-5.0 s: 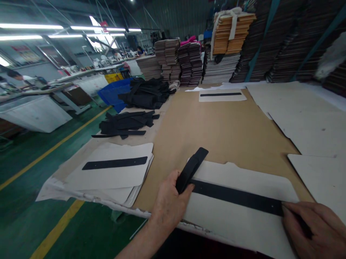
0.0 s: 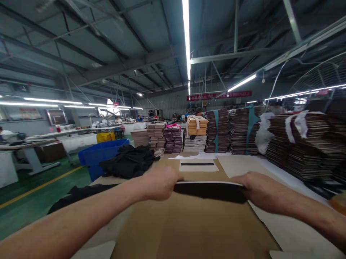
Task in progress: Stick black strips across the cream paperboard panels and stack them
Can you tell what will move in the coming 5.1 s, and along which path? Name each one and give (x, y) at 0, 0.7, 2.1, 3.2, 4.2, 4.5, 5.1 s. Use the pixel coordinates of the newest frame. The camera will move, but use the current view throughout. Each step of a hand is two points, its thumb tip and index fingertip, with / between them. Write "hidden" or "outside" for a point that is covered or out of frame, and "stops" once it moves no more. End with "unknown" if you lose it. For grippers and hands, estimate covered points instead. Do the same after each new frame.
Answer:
cream paperboard panel: (210, 189) (199, 171) stops
bunch of black strips: hidden (169, 176) hidden hidden outside outside outside
left hand: (169, 186)/(180, 188) (187, 175)/(186, 171) unknown
right hand: (232, 180)/(230, 186) (208, 175)/(209, 171) outside unknown

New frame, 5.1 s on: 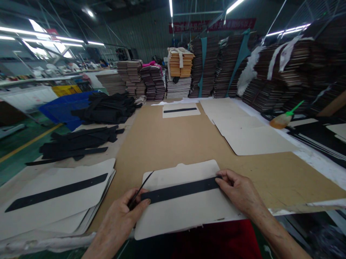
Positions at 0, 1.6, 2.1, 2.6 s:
bunch of black strips: (139, 191) (146, 191) stops
left hand: (151, 198)/(148, 194) (146, 200)/(150, 200) (146, 200)/(148, 201) (146, 200)/(148, 202)

